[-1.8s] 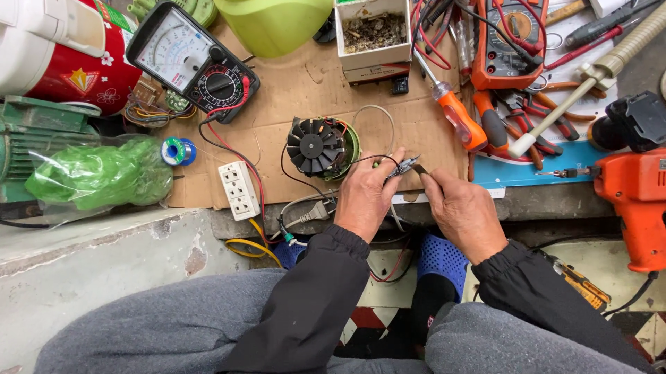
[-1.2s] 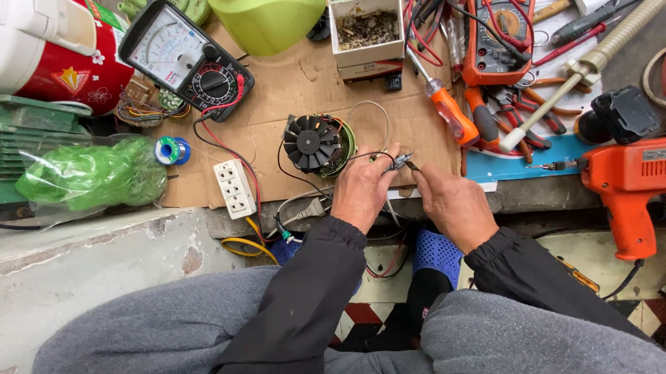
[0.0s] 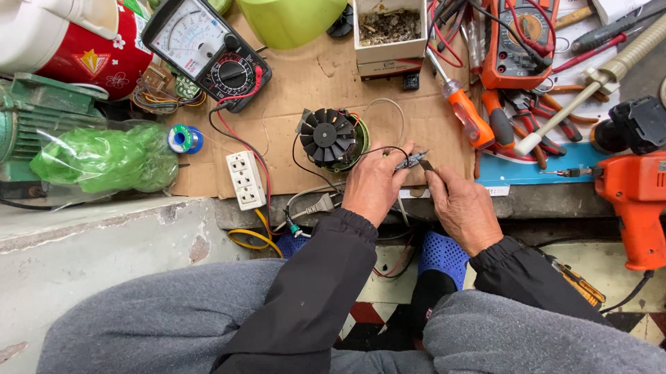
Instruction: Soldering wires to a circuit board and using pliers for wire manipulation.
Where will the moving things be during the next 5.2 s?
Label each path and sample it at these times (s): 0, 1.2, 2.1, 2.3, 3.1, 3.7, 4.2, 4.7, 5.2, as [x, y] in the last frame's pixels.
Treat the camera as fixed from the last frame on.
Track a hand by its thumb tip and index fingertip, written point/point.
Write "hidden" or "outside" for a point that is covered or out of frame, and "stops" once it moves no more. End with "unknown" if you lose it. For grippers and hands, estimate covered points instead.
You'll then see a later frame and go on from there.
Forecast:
green and silver utility knife: [435, 177] [432, 175] [434, 175] [440, 167] [447, 185] [438, 188] [437, 188] [436, 188] [443, 201]
right hand: [429, 175]/[434, 185] [422, 173]/[434, 192] [429, 172]/[443, 194] [437, 163]/[437, 191] [446, 170]/[439, 198] [435, 181]/[428, 184] [435, 184]/[426, 188] [433, 182]/[424, 189] [435, 182]/[425, 196]

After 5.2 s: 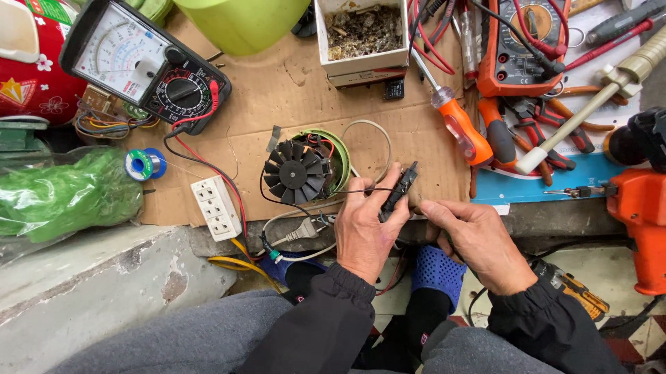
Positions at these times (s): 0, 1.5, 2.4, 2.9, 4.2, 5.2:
left hand: [405, 201]/[400, 166] [407, 200]/[396, 165] [409, 215]/[396, 166] [409, 214]/[394, 166] [400, 216]/[397, 165] [400, 214]/[396, 163]
right hand: [431, 207]/[421, 222] [426, 194]/[415, 228] [429, 195]/[414, 219] [432, 195]/[413, 214] [423, 194]/[421, 229] [420, 194]/[424, 231]

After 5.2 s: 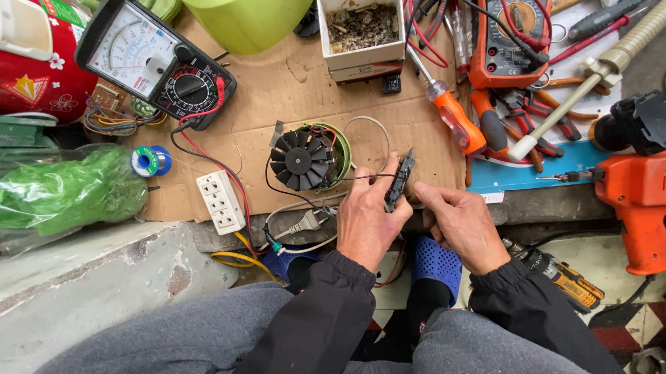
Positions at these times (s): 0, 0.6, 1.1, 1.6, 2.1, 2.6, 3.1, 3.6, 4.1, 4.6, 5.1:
right hand: [418, 185]/[422, 220] [423, 176]/[413, 216] [420, 181]/[416, 220] [427, 175]/[410, 213] [422, 177]/[415, 210] [420, 178]/[420, 215] [423, 178]/[415, 207] [425, 174]/[415, 213] [424, 178]/[415, 214] [422, 176]/[414, 210] [425, 178]/[413, 208]

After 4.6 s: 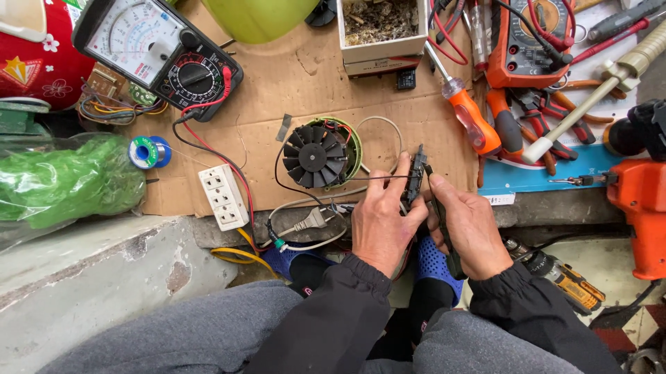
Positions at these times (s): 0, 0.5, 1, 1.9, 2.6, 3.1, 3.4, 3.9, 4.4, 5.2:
small black switch circuit board: [414, 178] [414, 176] [415, 176] [414, 176] [414, 176] [414, 176] [414, 175] [414, 179] [403, 185] [420, 221]
green and silver utility knife: [441, 223] [441, 223] [442, 223] [442, 223] [441, 222] [441, 221] [440, 221] [439, 227] [480, 143] [547, 167]
orange soldering gun: [642, 199] [642, 199] [642, 199] [642, 199] [642, 199] [642, 199] [642, 199] [642, 199] [642, 199] outside
left hand: [418, 203]/[407, 154] [419, 202]/[407, 154] [419, 202]/[408, 154] [419, 201]/[407, 152] [419, 201]/[408, 153] [419, 200]/[408, 152] [419, 200]/[408, 153] [418, 203]/[407, 155] [399, 208]/[391, 164] [351, 232]/[369, 249]
right hand: [436, 177]/[426, 211] [439, 179]/[425, 210] [437, 180]/[425, 208] [439, 180]/[423, 204] [441, 177]/[427, 204] [438, 177]/[426, 206] [440, 175]/[425, 207] [438, 178]/[424, 206] [472, 174]/[488, 131] outside

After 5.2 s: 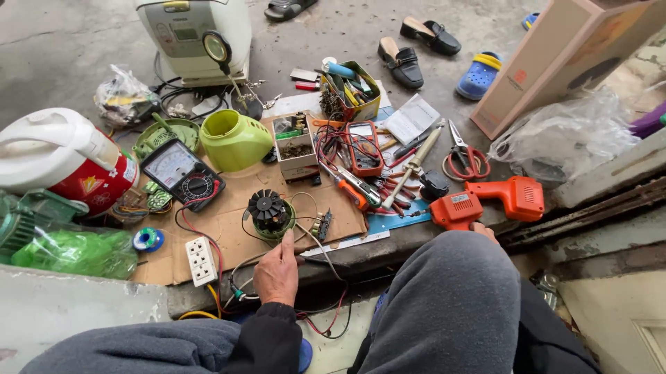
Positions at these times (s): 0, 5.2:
orange soldering gun: [457, 210] [460, 225]
blue spool of solder wire: [148, 240] [252, 265]
left hand: [289, 231]/[303, 255] [243, 258]/[247, 248]
right hand: [454, 230]/[465, 214] [429, 240]/[438, 213]

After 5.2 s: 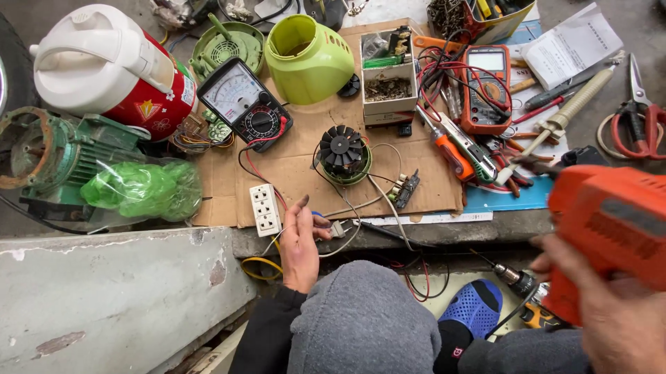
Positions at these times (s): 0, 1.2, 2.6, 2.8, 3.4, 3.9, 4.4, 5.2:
orange soldering gun: [609, 229] [537, 234] [474, 192] [476, 190] [503, 194] [497, 221] [490, 225] [481, 221]
left hand: [308, 212]/[312, 198] [401, 205]/[408, 195] [409, 204]/[411, 205] [409, 205]/[413, 211] [393, 200]/[396, 203] [402, 189]/[399, 186] [401, 193]/[396, 192] [399, 189]/[393, 191]
right hand: [557, 245]/[582, 208] [488, 245]/[496, 231] [430, 207]/[434, 200] [431, 205]/[436, 199] [453, 205]/[464, 198] [454, 237]/[467, 226] [449, 243]/[464, 228] [443, 241]/[462, 220]

